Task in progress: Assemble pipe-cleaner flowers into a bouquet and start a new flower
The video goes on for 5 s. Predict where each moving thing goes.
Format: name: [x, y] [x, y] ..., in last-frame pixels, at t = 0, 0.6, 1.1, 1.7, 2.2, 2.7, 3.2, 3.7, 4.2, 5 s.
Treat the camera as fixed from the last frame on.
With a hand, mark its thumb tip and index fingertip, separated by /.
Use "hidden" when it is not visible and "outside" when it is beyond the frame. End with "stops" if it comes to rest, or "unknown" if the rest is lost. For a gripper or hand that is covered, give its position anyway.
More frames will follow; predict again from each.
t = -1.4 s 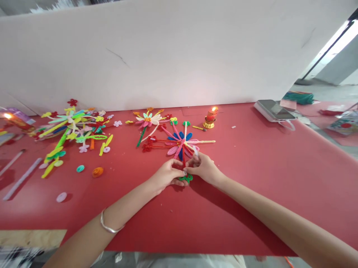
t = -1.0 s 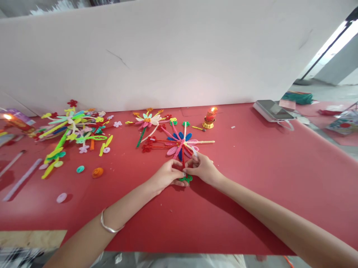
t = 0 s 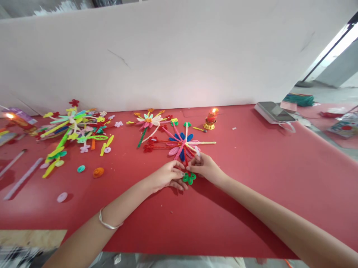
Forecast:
short translucent glue stick: [197, 152] [197, 155] [197, 155] [193, 156] [192, 156] [192, 157] [210, 136] [222, 118] stops
left hand: [188, 174]/[183, 169] [188, 174]/[181, 169] [188, 174]/[181, 169] [185, 176]/[185, 177] [184, 180]/[183, 181] [184, 179]/[187, 178] stops
right hand: [185, 168]/[198, 161] [185, 169]/[196, 162] [186, 168]/[196, 162] [186, 169]/[192, 163] [187, 171]/[193, 164] [187, 171]/[192, 165] [212, 139]/[213, 148] [222, 121]/[221, 124] [221, 123]/[218, 121] [221, 123]/[224, 123]

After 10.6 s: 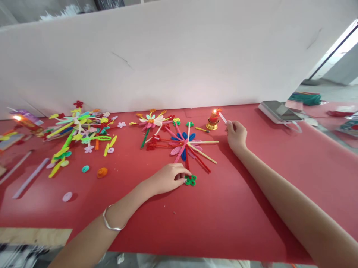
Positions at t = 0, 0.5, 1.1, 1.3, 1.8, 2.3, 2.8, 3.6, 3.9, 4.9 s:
short translucent glue stick: [223, 118] [217, 144] [200, 175] [199, 176] [198, 177] [196, 179] stops
left hand: [186, 180]/[191, 177] [191, 183]/[192, 177] [189, 183]/[193, 175] [191, 184]/[193, 176] [190, 184]/[193, 175] [190, 183]/[193, 177] [190, 183]/[192, 178] [189, 182]/[191, 179] [189, 182]/[191, 179] [191, 185]/[192, 177]
right hand: [229, 122]/[226, 129] [222, 148]/[230, 151] [207, 173]/[205, 175] [205, 174]/[202, 177] [206, 176]/[201, 179] [205, 181]/[198, 184] [200, 189]/[200, 195] [200, 189]/[201, 195] [202, 186]/[200, 191] [200, 186]/[198, 188]

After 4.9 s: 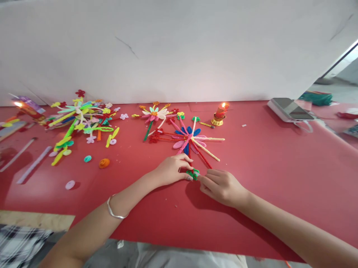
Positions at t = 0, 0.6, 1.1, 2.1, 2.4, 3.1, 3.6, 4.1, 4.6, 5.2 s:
pink and blue pipe-cleaner flower with radiating stems: [190, 137] [190, 137] [190, 137] [189, 137] [189, 137] [187, 138] [184, 142] [183, 145] [179, 149] [171, 120]
small green pipe-cleaner flower: [194, 174] [193, 175] [193, 175] [190, 174] [190, 175] [188, 175] [161, 174] [151, 169] [144, 173] [146, 163]
short translucent glue stick: [197, 176] [198, 174] [204, 156] [232, 122] [226, 112] stops
left hand: [193, 179]/[194, 172] [192, 179]/[193, 171] [192, 179]/[194, 172] [187, 163]/[190, 161] [175, 152]/[178, 153] [173, 157]/[176, 153] [161, 152]/[166, 150] [158, 149]/[164, 150] [158, 150]/[161, 151] [155, 133]/[157, 132]
right hand: [202, 181]/[200, 183] [202, 181]/[201, 183] [214, 161]/[207, 156] [235, 126]/[230, 128] [227, 116]/[224, 120] stops

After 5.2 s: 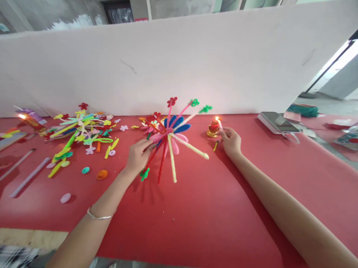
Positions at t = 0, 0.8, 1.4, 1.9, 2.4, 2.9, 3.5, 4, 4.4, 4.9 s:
pink and blue pipe-cleaner flower with radiating stems: [169, 132] [150, 123] [141, 120] [149, 121] [150, 119] [148, 120] [153, 122] [176, 141] [187, 160] [188, 162]
small green pipe-cleaner flower: [145, 174] [124, 152] [154, 156] [157, 157] [160, 158] [163, 159] [167, 164] [190, 188] [217, 200] [217, 205]
left hand: [154, 145]/[156, 144] [150, 138]/[149, 144] [145, 141]/[139, 144] [147, 138]/[146, 145] [150, 140]/[144, 146] [148, 140]/[144, 146] [152, 142]/[147, 148] [175, 157]/[172, 161] [191, 180]/[190, 180] [174, 208]/[178, 217]

